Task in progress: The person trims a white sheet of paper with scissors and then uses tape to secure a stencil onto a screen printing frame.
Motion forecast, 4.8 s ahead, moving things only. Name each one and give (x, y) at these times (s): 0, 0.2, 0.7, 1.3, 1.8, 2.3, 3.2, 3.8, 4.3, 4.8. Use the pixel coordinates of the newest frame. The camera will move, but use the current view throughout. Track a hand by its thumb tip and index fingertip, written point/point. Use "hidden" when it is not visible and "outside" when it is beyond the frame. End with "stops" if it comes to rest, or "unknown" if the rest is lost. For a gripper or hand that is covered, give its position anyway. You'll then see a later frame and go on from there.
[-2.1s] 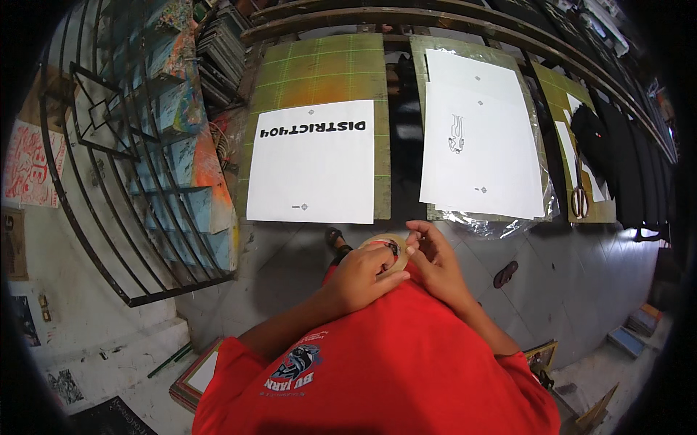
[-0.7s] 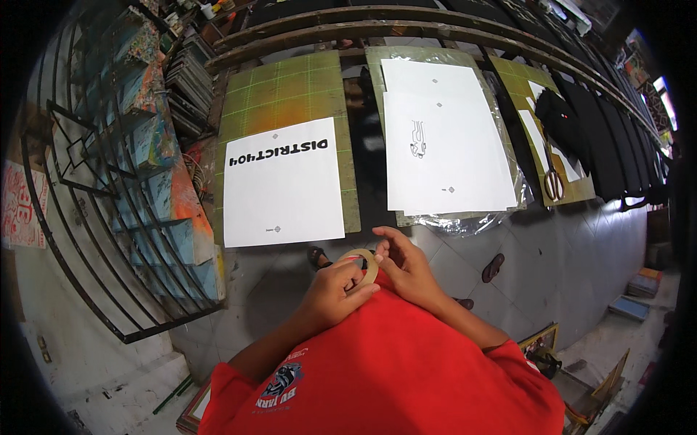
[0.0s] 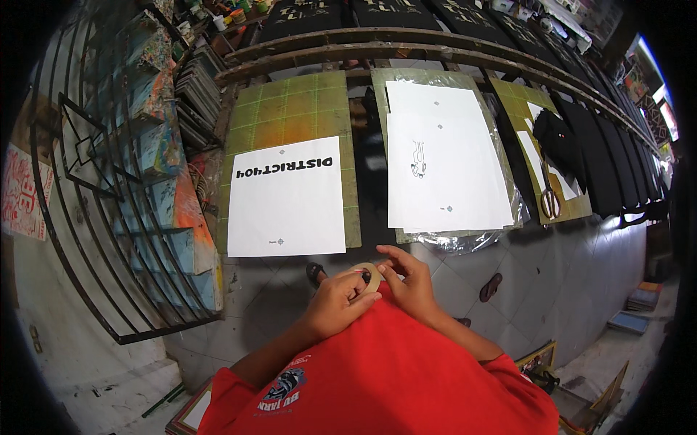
roll of clear tape: (363, 279) (365, 279) (364, 265) (320, 274) (336, 372) (387, 356) (408, 212) stops
left hand: (376, 297)/(355, 296) (378, 296)/(356, 296) (360, 270)/(357, 277) (365, 332)/(340, 316) outside outside (420, 236)/(418, 225) (417, 225)/(422, 234) (366, 240)/(357, 224) (346, 242)/(331, 217)
right hand: (382, 269)/(380, 250) (384, 266)/(381, 248) (392, 250)/(386, 228) (448, 350)/(469, 351) outside outside (469, 251)/(474, 244) (436, 244)/(430, 235) (383, 238)/(381, 220) (376, 212)/(381, 202)

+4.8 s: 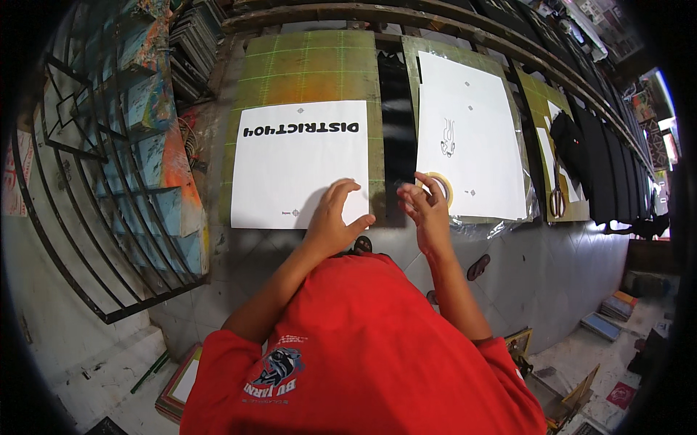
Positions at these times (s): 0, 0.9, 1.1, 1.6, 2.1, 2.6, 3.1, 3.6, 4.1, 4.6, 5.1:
roll of clear tape: (433, 191) (433, 191) (433, 191) (433, 191) (433, 191) (433, 191) (433, 190) (417, 209) (417, 209) (421, 217) (424, 223)
left hand: (374, 220)/(359, 190) (348, 216)/(352, 190) (341, 209)/(346, 186) (342, 212)/(347, 186) (379, 215)/(363, 173) (378, 216)/(363, 177) (391, 207)/(397, 170) (410, 242)/(405, 230) (412, 245)/(406, 230) (415, 252)/(411, 238) (417, 259)/(413, 246)
right hand: (409, 190)/(411, 178) (401, 174)/(398, 172) (396, 171)/(396, 167) (375, 173)/(376, 165) (377, 175)/(378, 166) (413, 171)/(418, 162) (432, 216)/(433, 204) (433, 237)/(459, 186) (431, 234)/(448, 200) (443, 229)/(457, 203) (450, 220)/(463, 198)

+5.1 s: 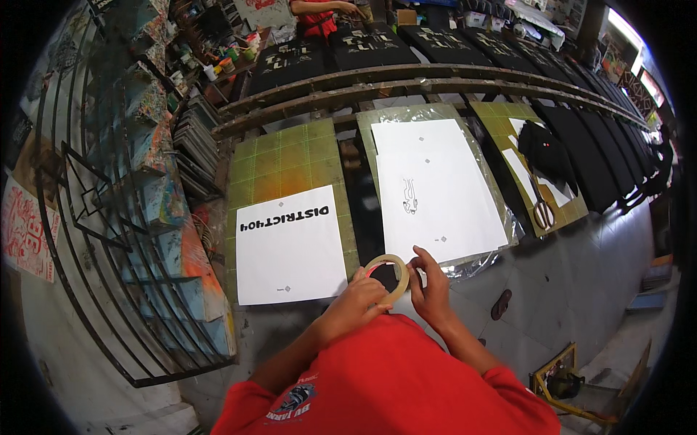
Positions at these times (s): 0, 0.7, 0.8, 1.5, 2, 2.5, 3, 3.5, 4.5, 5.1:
roll of clear tape: (386, 278) (373, 284) (379, 289) (331, 351) (350, 407) (381, 390) (423, 238) (413, 247) stops
left hand: (388, 310)/(382, 299) (385, 306)/(371, 305) (384, 303)/(373, 303) (382, 407)/(337, 402) outside outside (434, 259)/(428, 253) (432, 237)/(450, 252) (244, 353)/(259, 358) (215, 358)/(236, 373)
right hand: (411, 270)/(415, 247) (413, 280)/(411, 259) (412, 281)/(412, 259) (494, 420)/(528, 423) unknown

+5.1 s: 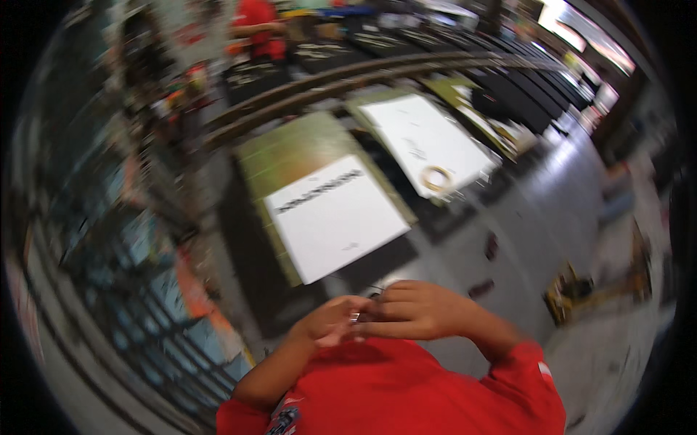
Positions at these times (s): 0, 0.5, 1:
left hand: (355, 305)/(376, 315) (358, 262)/(372, 275) (372, 266)/(388, 266)
right hand: (387, 327)/(363, 325) (402, 291)/(394, 278) (395, 266)/(368, 269)

